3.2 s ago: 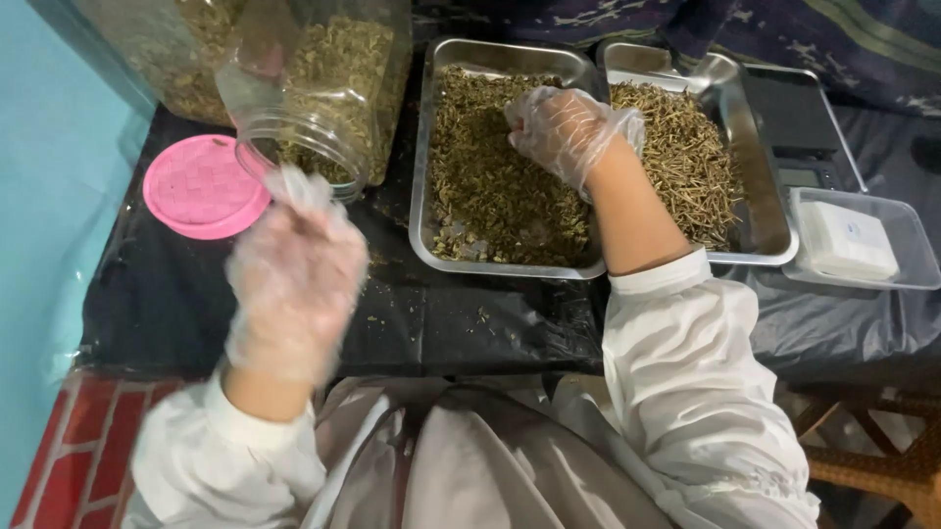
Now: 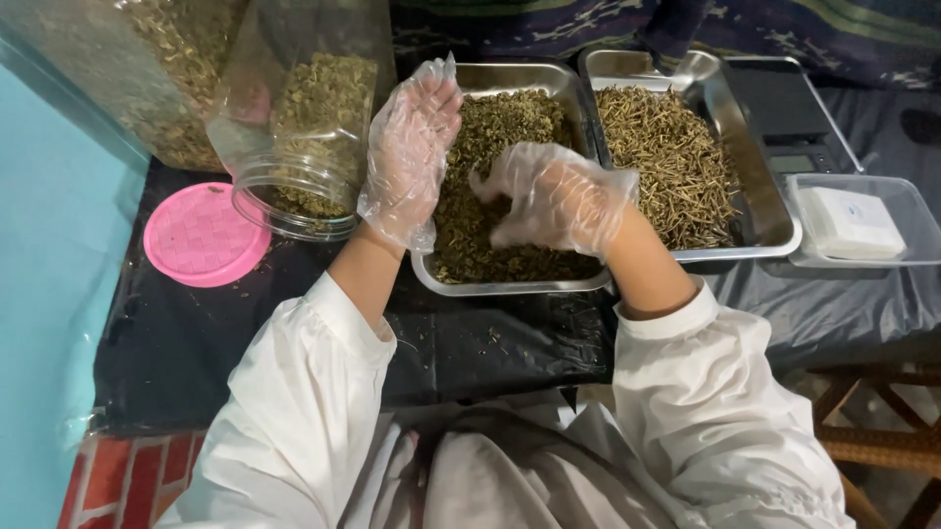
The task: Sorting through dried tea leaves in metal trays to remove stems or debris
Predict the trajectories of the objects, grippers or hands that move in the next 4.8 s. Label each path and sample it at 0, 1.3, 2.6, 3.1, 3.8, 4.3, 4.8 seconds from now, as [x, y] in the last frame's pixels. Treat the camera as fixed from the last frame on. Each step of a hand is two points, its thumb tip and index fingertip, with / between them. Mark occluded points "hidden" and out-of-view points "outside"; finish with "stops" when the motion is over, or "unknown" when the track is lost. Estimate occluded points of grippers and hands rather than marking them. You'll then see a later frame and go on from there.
right hand: [493, 228]/[481, 184] [522, 141]/[524, 143] [509, 190]/[500, 188] [644, 202]/[552, 171] [525, 164]/[517, 181] [567, 164]/[557, 172] [624, 118]/[623, 111]

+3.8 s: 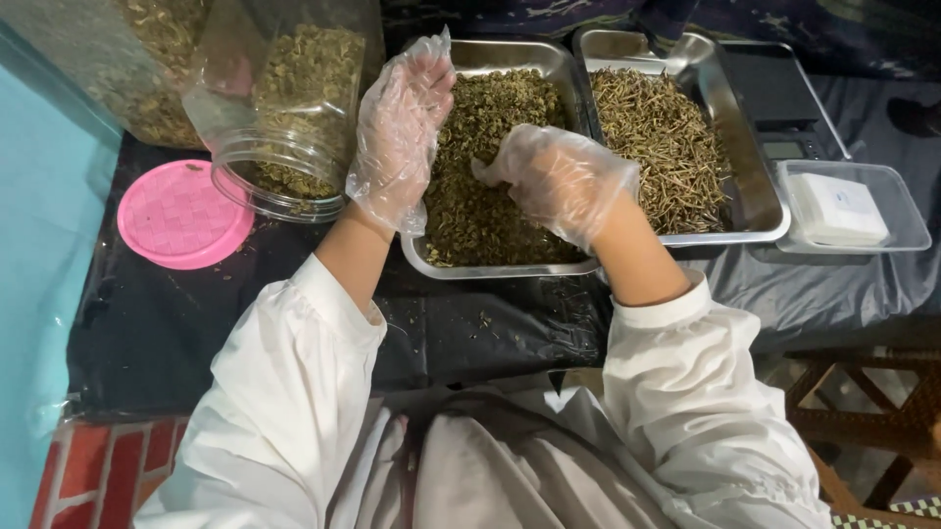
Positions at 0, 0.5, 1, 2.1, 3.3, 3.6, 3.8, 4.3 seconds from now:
right hand: [517, 143]/[508, 161] [560, 142]/[550, 150] [618, 97]/[617, 91] [551, 109]/[550, 121] [475, 176]/[479, 182] [508, 178]/[506, 178] [519, 151]/[515, 157] [513, 147]/[484, 133]

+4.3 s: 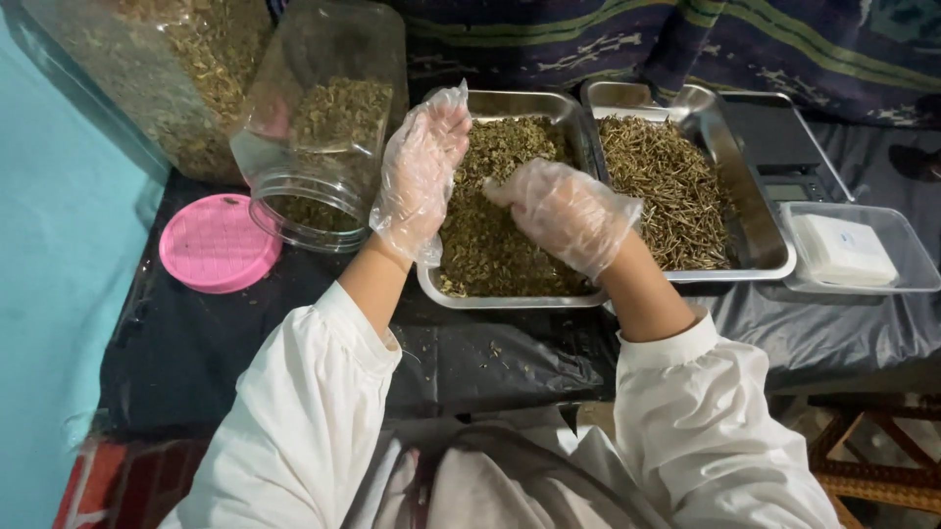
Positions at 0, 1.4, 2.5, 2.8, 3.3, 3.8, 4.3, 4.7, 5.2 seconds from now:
right hand: [528, 189]/[501, 176] [586, 152]/[591, 157] [536, 174]/[551, 177] [547, 162]/[550, 167] [579, 153]/[600, 152] [505, 211]/[506, 194] [551, 170]/[554, 170] [537, 181]/[531, 168] [538, 209]/[544, 211]

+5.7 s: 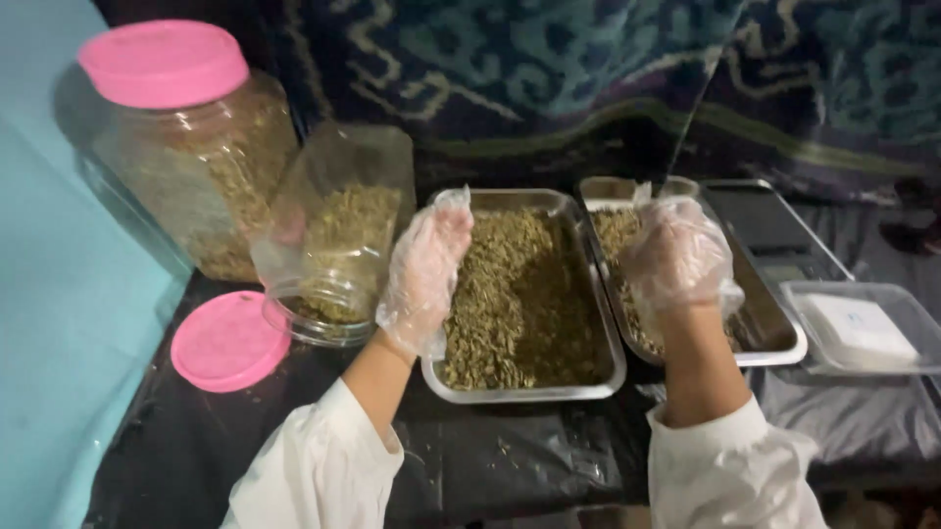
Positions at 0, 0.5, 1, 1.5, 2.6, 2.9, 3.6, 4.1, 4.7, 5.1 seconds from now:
right hand: [623, 236]/[652, 220] [522, 304]/[512, 276] [547, 244]/[552, 244] [539, 243]/[546, 252] [559, 256]/[560, 231] [483, 278]/[505, 271] [515, 257]/[507, 261] [550, 247]/[546, 250] [520, 262]/[512, 258] [534, 273]/[516, 262]

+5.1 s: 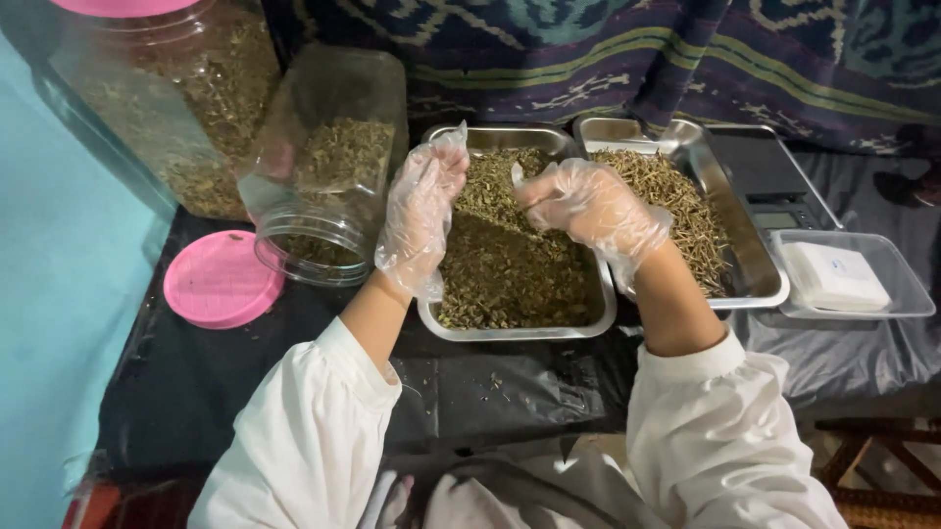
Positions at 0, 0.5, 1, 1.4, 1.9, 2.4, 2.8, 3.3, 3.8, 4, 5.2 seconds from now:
long thin tea stem: [493, 222] [518, 229] hidden hidden hidden hidden hidden hidden hidden hidden hidden
left hand: [438, 160]/[446, 147] [497, 194]/[506, 182] [489, 190]/[494, 176] [489, 192]/[493, 181] [490, 190]/[490, 178] [476, 184]/[488, 180] [520, 219]/[520, 196] [510, 198]/[518, 186] [437, 185]/[446, 176] [438, 199]/[445, 173] [423, 163]/[447, 152]
right hand: [533, 206]/[514, 194] [547, 188]/[525, 179] [546, 208]/[539, 202] [549, 209]/[548, 208] [556, 204]/[547, 195] [517, 207]/[521, 217] [531, 193]/[527, 206] [510, 199]/[500, 195] [488, 300]/[461, 265] [502, 248]/[495, 237] [493, 243]/[501, 205]

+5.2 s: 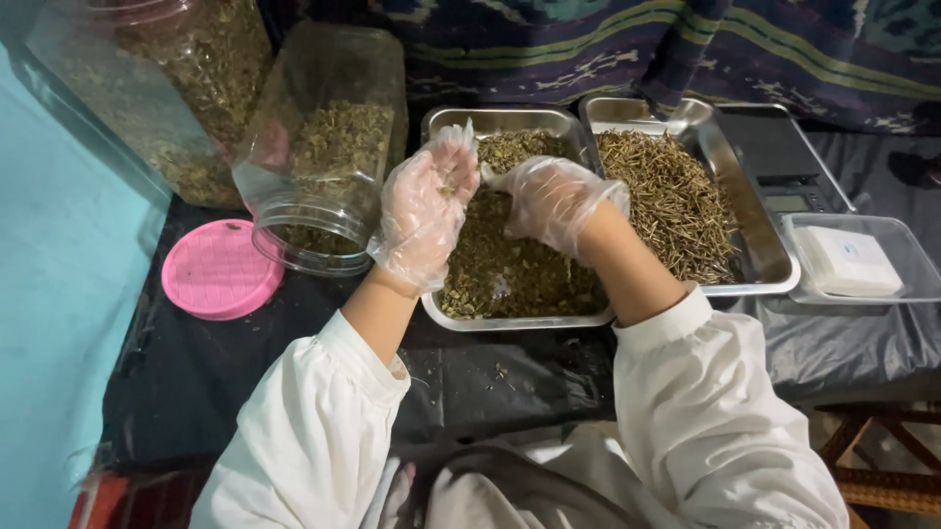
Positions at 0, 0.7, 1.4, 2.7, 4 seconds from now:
small bunch of tea stem bits: [445, 187] [449, 186] [448, 183] [466, 189] hidden
left hand: [430, 148]/[455, 136] [429, 150]/[459, 135] [422, 148]/[453, 133] [429, 152]/[468, 133] [469, 167]/[488, 163]
right hand: [502, 231]/[511, 191] [514, 174]/[506, 159] [520, 200]/[515, 203] [515, 176]/[512, 166] [514, 167]/[488, 158]

